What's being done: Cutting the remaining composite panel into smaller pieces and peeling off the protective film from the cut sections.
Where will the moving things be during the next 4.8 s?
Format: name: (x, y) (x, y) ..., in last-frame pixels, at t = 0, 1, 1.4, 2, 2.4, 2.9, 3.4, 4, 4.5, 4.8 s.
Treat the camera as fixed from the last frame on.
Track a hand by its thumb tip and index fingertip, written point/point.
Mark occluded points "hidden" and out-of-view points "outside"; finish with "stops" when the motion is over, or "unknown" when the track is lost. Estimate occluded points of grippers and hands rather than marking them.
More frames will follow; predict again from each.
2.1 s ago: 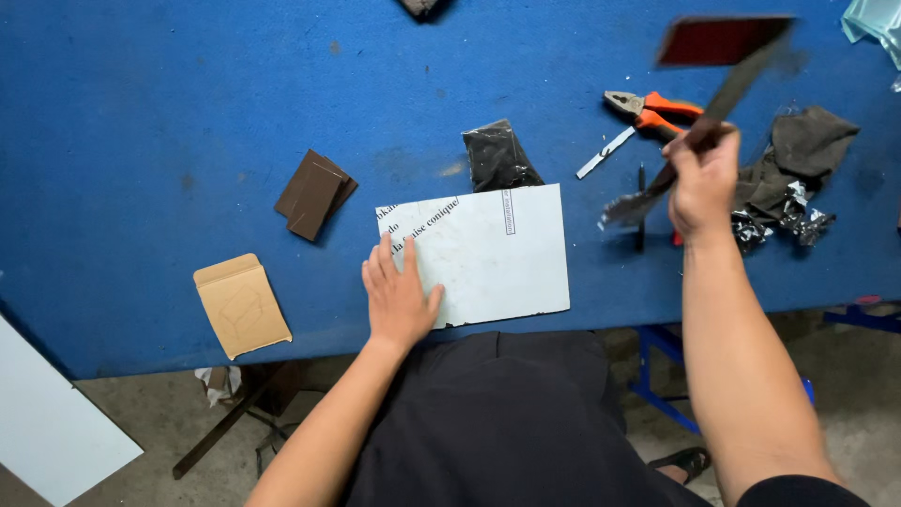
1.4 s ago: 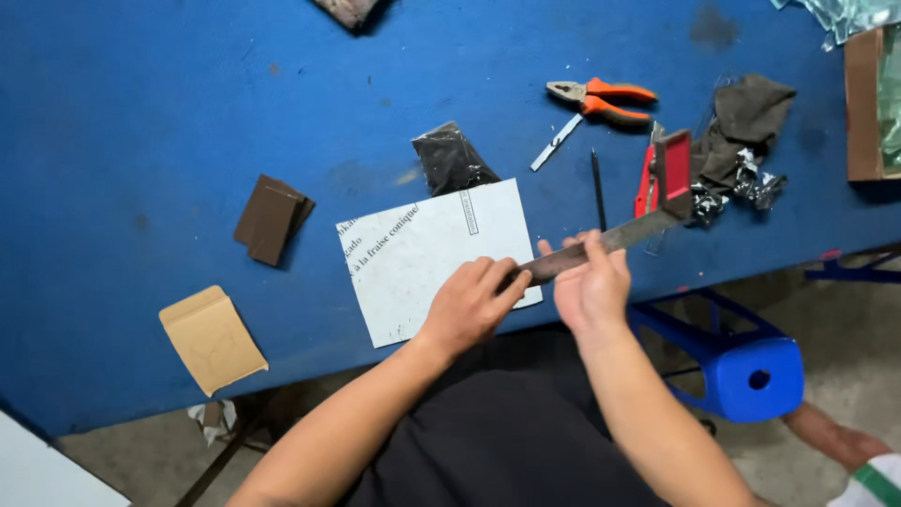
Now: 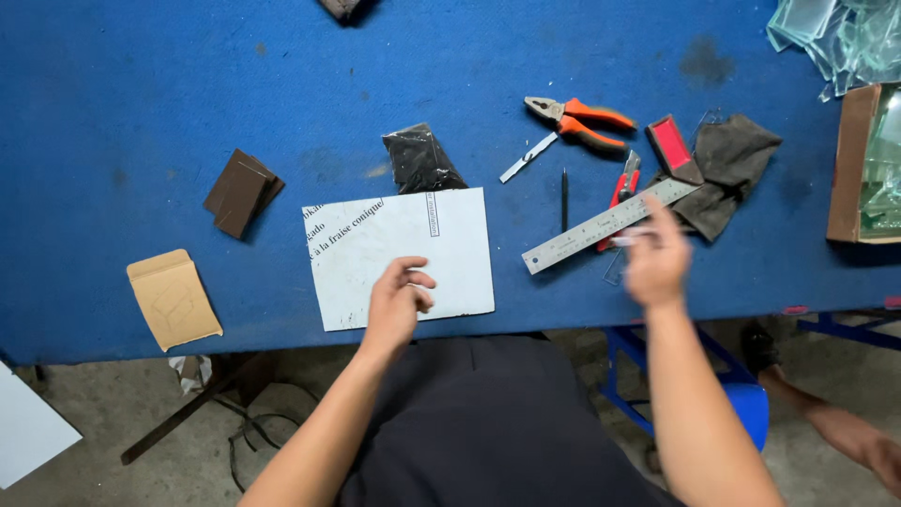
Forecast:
tan cardboard piece with sketch: (173, 300) (173, 300) (173, 300) (173, 300) (173, 300) (173, 300) (173, 300) (185, 297) (290, 277) (318, 273)
crumpled black and white film wad: hidden hidden (477, 262) (354, 310) (321, 313) hidden hidden (633, 165) stops
left hand: (418, 296)/(426, 264) (416, 212)/(478, 206) (462, 228)/(496, 214) (349, 290)/(361, 293) (317, 300)/(324, 299) (336, 297)/(374, 270) (302, 304)/(307, 276) (189, 296)/(145, 298) (234, 295)/(247, 253) (255, 287)/(277, 241)
right hand: (638, 241)/(643, 200) (436, 284)/(462, 309) (480, 216)/(503, 152) (506, 252)/(511, 222) (496, 291)/(488, 280) (296, 333)/(283, 301) (555, 173)/(553, 186) (581, 236)/(621, 216) (587, 252)/(602, 247) (584, 254)/(601, 245)

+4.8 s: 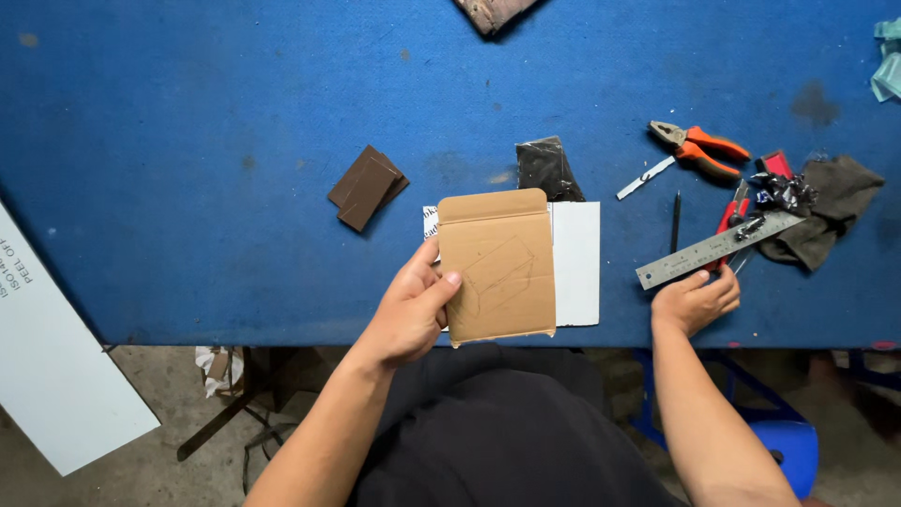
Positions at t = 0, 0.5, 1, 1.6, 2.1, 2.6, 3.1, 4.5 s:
steel try square with red handle: (735, 241) (735, 241) (735, 241) (735, 241) (735, 241) (735, 241) (735, 241) (528, 238)
tan cardboard piece with sketch: (497, 266) (503, 275) (503, 274) (496, 273) (491, 272) (471, 265) (336, 294) (284, 289)
small twisted film scrap: (749, 227) (749, 227) (749, 227) (749, 227) (749, 227) (749, 227) (749, 227) (488, 236)
left hand: (459, 272)/(471, 231) (463, 278)/(478, 244) (463, 276)/(476, 235) (457, 274)/(473, 241) (451, 275)/(468, 237) (437, 274)/(450, 240) (302, 284)/(311, 283) (428, 247)/(386, 205)
right hand: (706, 275)/(722, 268) (698, 276)/(720, 266) (698, 277)/(720, 266) (697, 277)/(719, 266) (698, 276)/(719, 266) (698, 277)/(719, 266) (699, 278)/(720, 267) (573, 332)/(562, 285)

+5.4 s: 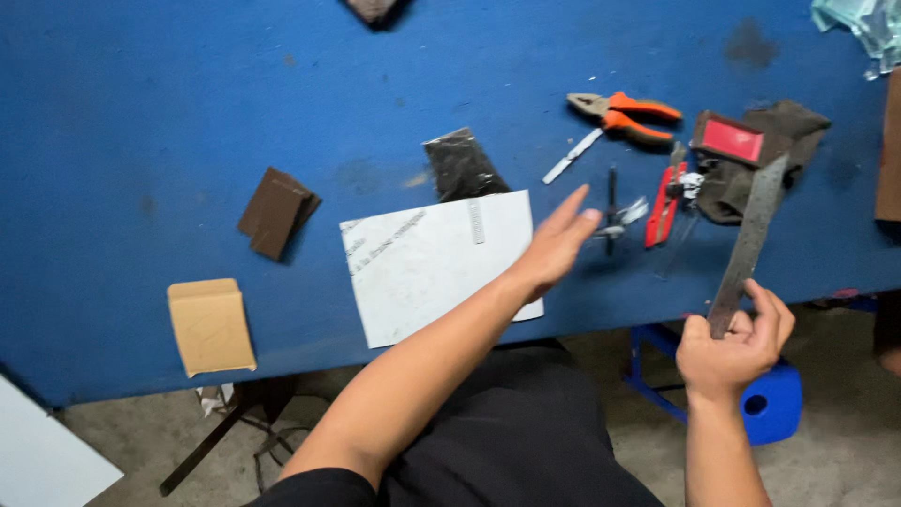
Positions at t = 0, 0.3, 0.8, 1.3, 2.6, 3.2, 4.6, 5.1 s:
steel try square with red handle: (756, 218) (752, 214) (577, 217) (591, 203) (567, 212) stops
stack of small brown panel pieces: (279, 213) (279, 213) (279, 213) (294, 206) (350, 255) (356, 250) (359, 285) (342, 278)
small twisted film scrap: (624, 217) (652, 224) stops
left hand: (592, 217)/(584, 196) (575, 253)/(566, 226) (313, 244)/(292, 227) (311, 234)/(266, 212) (345, 250)/(353, 243) (352, 252)/(356, 247) (363, 287)/(365, 271) (331, 268)/(350, 257)
right hand: (710, 317)/(745, 283) (720, 315)/(748, 273) (602, 298)/(607, 259) (604, 283)/(630, 236) (356, 268)/(369, 241) (353, 294)/(369, 265) (367, 333)/(365, 234) (374, 324)/(371, 232)

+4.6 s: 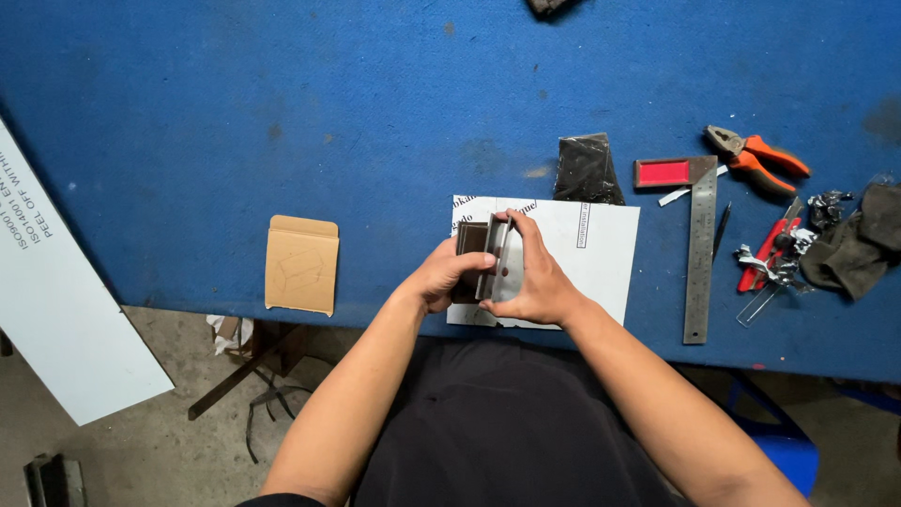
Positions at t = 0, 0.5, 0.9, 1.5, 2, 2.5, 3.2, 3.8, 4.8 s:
stack of small brown panel pieces: (483, 261) (460, 250) (458, 248) (475, 258) (474, 257) (476, 254) (480, 250) (484, 252) (494, 272)
left hand: (499, 262)/(497, 247) (459, 238)/(473, 232) (461, 233)/(464, 229) (483, 247)/(467, 239) (470, 246)/(450, 235) (452, 248)/(440, 234) (488, 262)/(465, 225) (496, 264)/(469, 228) (492, 260)/(503, 264)
right hand: (482, 309)/(506, 212) (488, 301)/(511, 211) (489, 294)/(509, 216) (492, 300)/(503, 221) (492, 301)/(498, 224) (499, 294)/(512, 212) (491, 303)/(520, 220) (491, 305)/(529, 217) (469, 334)/(517, 227)

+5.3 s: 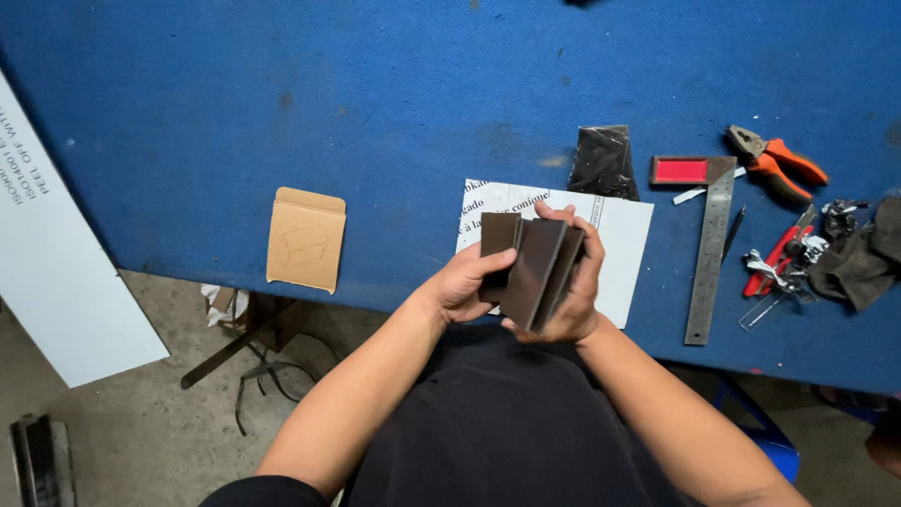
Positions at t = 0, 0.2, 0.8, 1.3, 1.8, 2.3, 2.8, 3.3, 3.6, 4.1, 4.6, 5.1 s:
stack of small brown panel pieces: (532, 268) (529, 269) (509, 267) (506, 256) (505, 260) (507, 262) (508, 264) (514, 275) (517, 278) (518, 282) (528, 283) (529, 285)
left hand: (517, 254)/(522, 246) (518, 251)/(522, 247) (495, 246)/(506, 250) (487, 231)/(517, 228) (485, 242)/(503, 237) (489, 244)/(506, 237) (491, 246)/(506, 240) (516, 254)/(523, 252) (510, 259)/(518, 255) (509, 260)/(516, 256) stops
right hand: (493, 322)/(573, 218) (493, 326)/(566, 216) (486, 326)/(554, 214) (506, 322)/(569, 209) (501, 323)/(554, 206) (507, 319)/(558, 208) (507, 322)/(547, 211) (491, 325)/(538, 246) (490, 329)/(533, 255) (488, 329)/(539, 259) (494, 327)/(554, 262) (488, 330)/(551, 258)

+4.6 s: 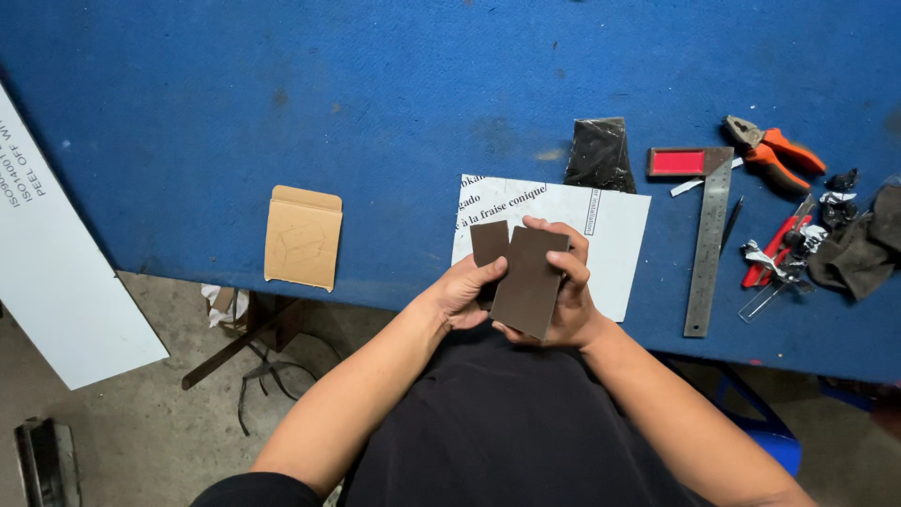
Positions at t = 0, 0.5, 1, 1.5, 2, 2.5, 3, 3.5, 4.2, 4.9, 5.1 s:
stack of small brown panel pieces: (524, 277) (526, 279) (505, 276) (512, 276) (501, 264) (483, 250) (482, 267) (498, 246) (510, 257) stops
left hand: (512, 257)/(518, 248) (511, 259)/(519, 250) (481, 214)/(490, 205) (495, 232)/(506, 228) (485, 215)/(491, 221) (477, 232)/(472, 225) (478, 254)/(473, 243) (489, 237)/(474, 211) (494, 241)/(485, 220) (503, 242)/(494, 220) (501, 243)/(493, 220)
right hand: (490, 322)/(549, 255) (484, 325)/(546, 251) (504, 375)/(514, 267) (505, 362)/(512, 244) (502, 342)/(508, 240) (489, 318)/(500, 241) (489, 318)/(495, 244) (556, 293)/(517, 219) (564, 293)/(518, 230) stops

